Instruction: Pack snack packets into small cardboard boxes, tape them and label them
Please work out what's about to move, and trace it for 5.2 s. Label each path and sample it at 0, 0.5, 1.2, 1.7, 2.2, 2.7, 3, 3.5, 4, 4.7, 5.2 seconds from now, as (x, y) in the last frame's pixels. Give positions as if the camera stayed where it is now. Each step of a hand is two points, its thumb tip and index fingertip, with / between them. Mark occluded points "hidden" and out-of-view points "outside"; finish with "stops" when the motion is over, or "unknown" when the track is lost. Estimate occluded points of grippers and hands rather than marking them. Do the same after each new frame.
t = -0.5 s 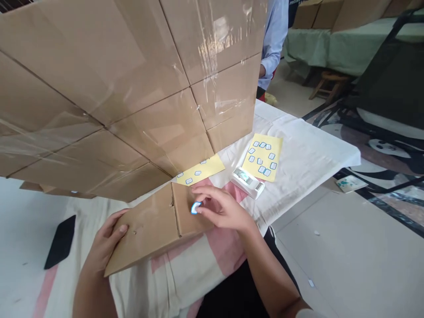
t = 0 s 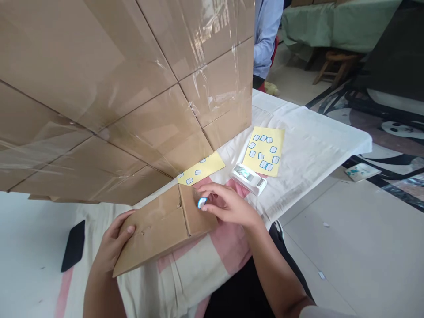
right hand: (203, 209)/(196, 191) (207, 208)/(200, 194) (206, 213)/(202, 194) (205, 212)/(216, 207) (206, 212)/(206, 207) (208, 206)/(206, 203) (211, 206)/(207, 210) (211, 202)/(204, 204) stops

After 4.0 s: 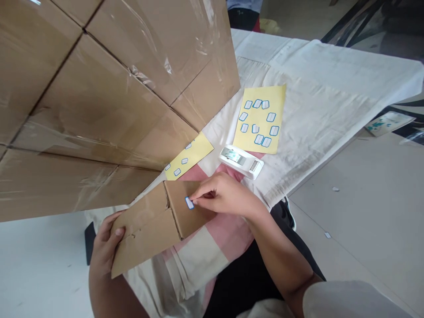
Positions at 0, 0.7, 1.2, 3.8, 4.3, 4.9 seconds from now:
small cardboard box: (159, 223) (160, 223) (160, 223) outside (296, 7) outside

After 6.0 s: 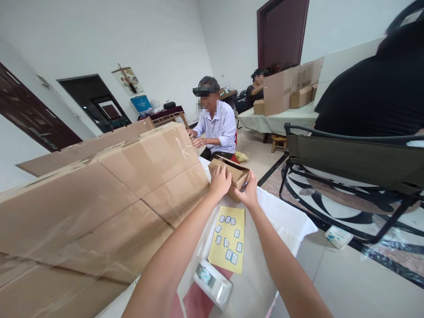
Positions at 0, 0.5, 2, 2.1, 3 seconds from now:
small cardboard box: (230, 176) (231, 175) (215, 178) stops
left hand: (228, 174)/(225, 166) (228, 171)/(225, 163) outside outside outside

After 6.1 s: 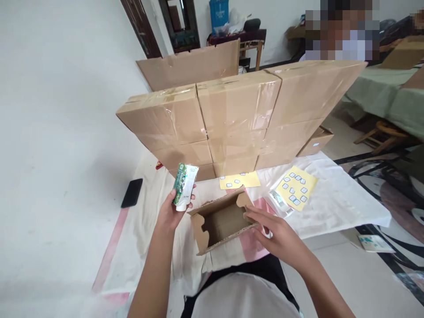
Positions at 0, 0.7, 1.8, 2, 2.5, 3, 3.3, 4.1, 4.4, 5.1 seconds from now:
small cardboard box: (223, 221) (225, 220) (222, 224) (216, 221) (238, 220) (219, 226) (219, 226) (236, 239) (236, 241) (242, 235)
green and white drink carton: (185, 186) (222, 214) (230, 224) (226, 221) (208, 233) (247, 248) (247, 267) (243, 232) (242, 231) (249, 227)
left hand: (179, 188)/(190, 182) (219, 222)/(220, 203) (228, 232)/(232, 214) (225, 228)/(229, 210) (203, 225)/(209, 210) (232, 254)/(237, 219) (234, 271)/(233, 242) (232, 236)/(236, 226) (231, 230)/(235, 224) (244, 232)/(248, 229)
right hand: (255, 228)/(244, 215) (248, 226)/(241, 216) (250, 232)/(245, 229) (251, 238)/(245, 231) (270, 232)/(261, 220) (245, 262)/(237, 257) (250, 289)/(240, 240) (280, 258)/(270, 234) (278, 273)/(270, 264) (279, 261)/(273, 239)

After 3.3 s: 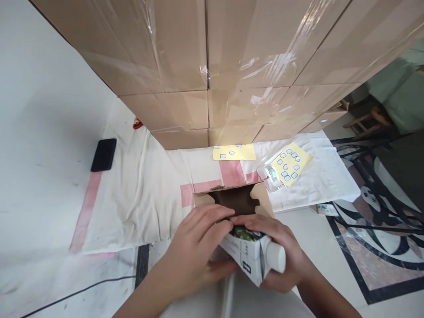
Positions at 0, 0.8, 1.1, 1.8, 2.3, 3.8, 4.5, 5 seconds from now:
small cardboard box: (233, 203) (233, 217) (232, 218) (239, 212) (233, 203) (226, 188) stops
green and white drink carton: (250, 252) (235, 204) (233, 202) (246, 203) hidden hidden hidden hidden
left hand: (232, 250)/(235, 225) (224, 208)/(228, 198) (223, 201)/(227, 196) (242, 208)/(244, 204) (217, 213)/(224, 202) (218, 204)/(225, 191) (218, 204)/(225, 191) unknown
right hand: (253, 274)/(246, 226) (275, 233)/(273, 214) (271, 247)/(266, 241) (272, 235)/(273, 218) (260, 208)/(273, 187) (275, 178)/(283, 187) (288, 186)/(285, 195) (286, 186)/(287, 198)

